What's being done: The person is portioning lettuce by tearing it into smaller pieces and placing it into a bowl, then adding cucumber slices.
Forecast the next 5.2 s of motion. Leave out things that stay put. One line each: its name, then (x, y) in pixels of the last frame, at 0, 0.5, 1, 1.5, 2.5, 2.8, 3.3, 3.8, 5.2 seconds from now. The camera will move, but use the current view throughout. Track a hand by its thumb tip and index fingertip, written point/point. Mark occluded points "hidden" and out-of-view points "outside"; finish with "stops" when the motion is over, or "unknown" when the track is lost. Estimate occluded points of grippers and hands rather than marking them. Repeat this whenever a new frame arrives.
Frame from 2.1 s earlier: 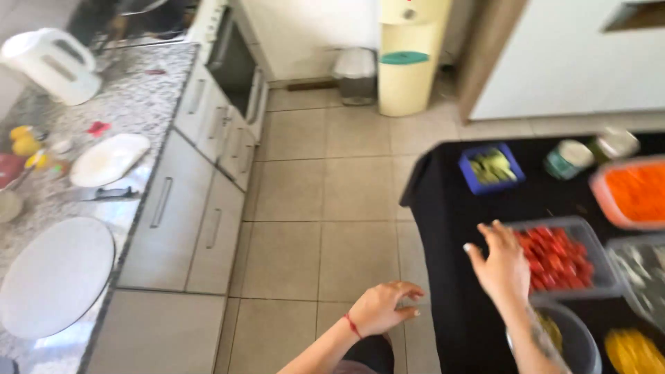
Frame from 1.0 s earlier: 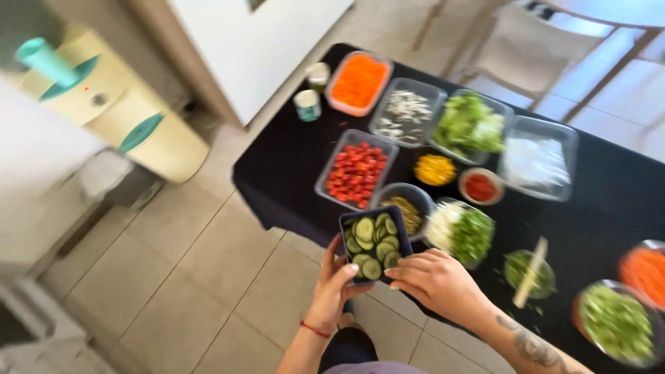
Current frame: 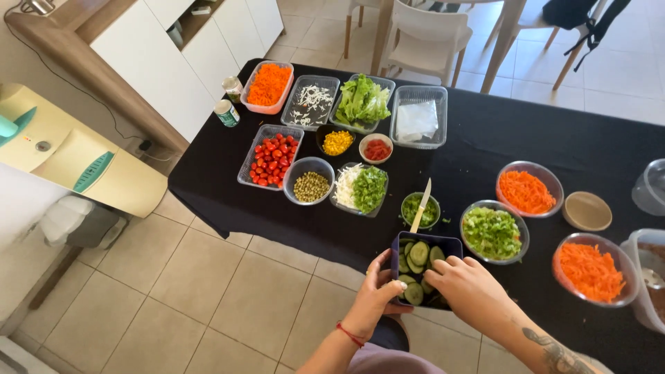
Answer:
blue square tub of cucumber slices: (428, 271) (454, 211) (518, 230) (594, 248) (498, 169) (521, 160) (518, 166) (500, 169) (505, 164)
cucumber slice: hidden hidden hidden (565, 245) (516, 206) (524, 192) (541, 161) stops
cucumber slice: hidden hidden hidden hidden hidden hidden (513, 178) (520, 201) hidden
left hand: (402, 282)/(391, 252) (425, 232)/(410, 206) (481, 251)/(451, 230) (543, 274)/(499, 248) (460, 196)/(441, 183) (479, 190)/(461, 174) (479, 193)/(460, 179) (463, 195)/(443, 184) (469, 192)/(446, 183)
right hand: (451, 289)/(436, 287) (455, 228)/(451, 221) (512, 250)/(489, 247) (580, 240)/(573, 235) (531, 200)/(528, 198) (512, 178)/(521, 178) (520, 181)/(522, 184) (516, 188)/(522, 185) (510, 155)/(518, 156)

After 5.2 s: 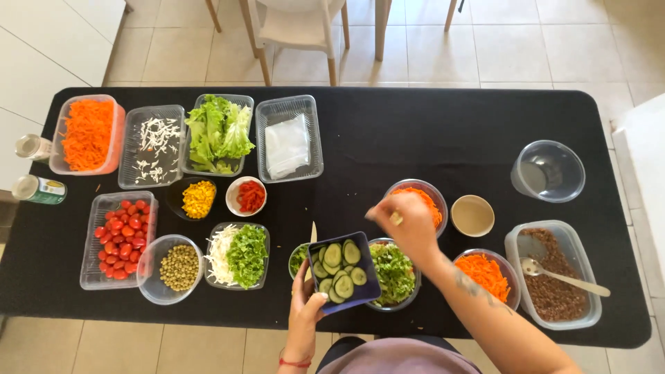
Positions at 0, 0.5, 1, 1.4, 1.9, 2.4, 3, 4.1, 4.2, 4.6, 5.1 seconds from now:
blue square tub of cucumber slices: (344, 272) (365, 268) (372, 256) (353, 261) (361, 258) (382, 255) (357, 261) (350, 266) (348, 266) (350, 265) (353, 261)
cucumber slice: hidden hidden (382, 230) (410, 190) stops
cucumber slice: hidden hidden hidden hidden hidden (393, 242) (421, 198) hidden hidden hidden (420, 201)
left hand: (323, 291)/(309, 260) (342, 282)/(332, 248) (349, 270)/(340, 237) (334, 273)/(321, 247) (340, 273)/(327, 242) (361, 268)/(348, 235) (338, 275)/(325, 248) (331, 281)/(316, 252) (329, 280)/(315, 253) (329, 280)/(317, 253) (334, 274)/(321, 247)
right hand: (369, 213)/(379, 212) (369, 254)/(353, 246) (390, 227)/(390, 225) (414, 188)/(417, 189) (379, 222)/(393, 219) (407, 240)/(405, 239) (431, 206)/(431, 210) (409, 195)/(414, 202) (402, 198)/(413, 200) (399, 196)/(404, 203) (419, 206)/(425, 206)

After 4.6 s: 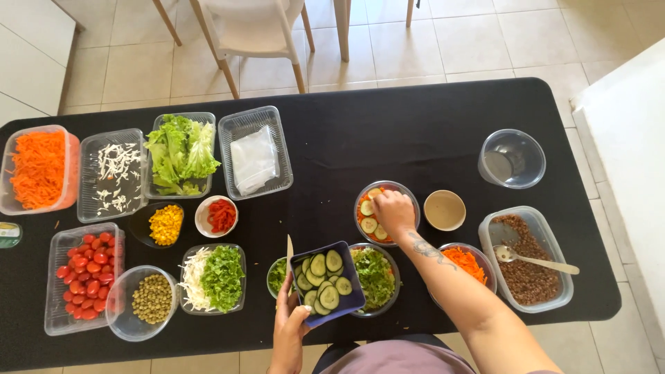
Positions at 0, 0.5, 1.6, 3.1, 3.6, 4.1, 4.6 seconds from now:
blue square tub of cucumber slices: (326, 283) (329, 278) (354, 270) (352, 269) (352, 271) (342, 276) (344, 276)
cucumber slice: hidden hidden hidden hidden (382, 243) (405, 227) (407, 226)
left hand: (305, 302)/(292, 272) (309, 296)/(296, 266) (333, 288)/(319, 252) (331, 287)/(317, 251) (330, 290)/(316, 254) (321, 293)/(307, 260) (324, 295)/(311, 259)
right hand: (374, 201)/(380, 207) (395, 208)/(401, 208) (371, 245)/(370, 246) (371, 249)/(366, 246) (383, 235)/(385, 231) (407, 216)/(403, 218) (406, 217)/(404, 218)

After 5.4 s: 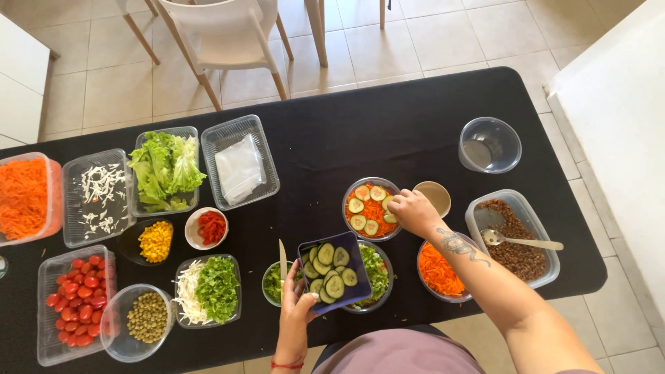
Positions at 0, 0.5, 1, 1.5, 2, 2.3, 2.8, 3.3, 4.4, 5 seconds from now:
blue square tub of cucumber slices: (334, 271) (334, 272) (332, 270) (343, 268) (320, 270) (318, 274) (330, 270) (340, 267) (330, 268) (334, 270)
cucumber slice: hidden hidden hidden hidden (373, 195) (368, 215) stops
left hand: (314, 291)/(299, 260) (313, 290)/(300, 260) (311, 290)/(297, 259) (320, 287)/(307, 251) (303, 290)/(287, 261) (298, 297)/(284, 266) (310, 289)/(294, 258) (318, 287)/(304, 253) (309, 289)/(294, 258) (311, 290)/(298, 259)
right hand: (397, 209)/(397, 212) (396, 208)/(392, 207) (375, 201)/(374, 195) (348, 240)/(344, 246) (382, 191)/(379, 189) (373, 211)/(370, 208) (332, 239)/(333, 237) (341, 240)/(337, 244) (343, 209)/(343, 212) (348, 223)/(353, 220)

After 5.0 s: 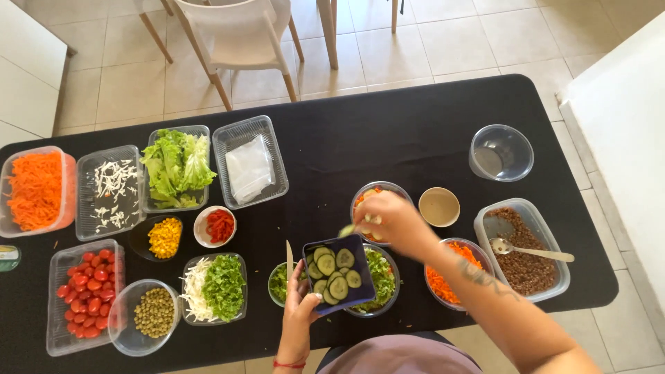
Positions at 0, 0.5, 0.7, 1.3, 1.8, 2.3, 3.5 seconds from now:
blue square tub of cucumber slices: (339, 273) (335, 275) (334, 272) (336, 273) (333, 278) (335, 274) (328, 283)
cucumber slice: (348, 230) (383, 208) (383, 207) (384, 206) (384, 206) hidden hidden
cucumber slice: hidden hidden hidden (323, 256) (385, 219) stops
left hand: (316, 292)/(303, 261) (313, 291)/(301, 262) (314, 291)/(299, 260) (317, 294)/(303, 261) (313, 295)/(299, 266) (314, 296)/(300, 263) (307, 302)/(295, 271)
right hand: (355, 226)/(360, 224) (392, 198)/(387, 201) (369, 190)/(367, 183) (332, 263)/(334, 262) (390, 214)/(389, 212) (380, 200)/(384, 196) (377, 211)/(377, 207)

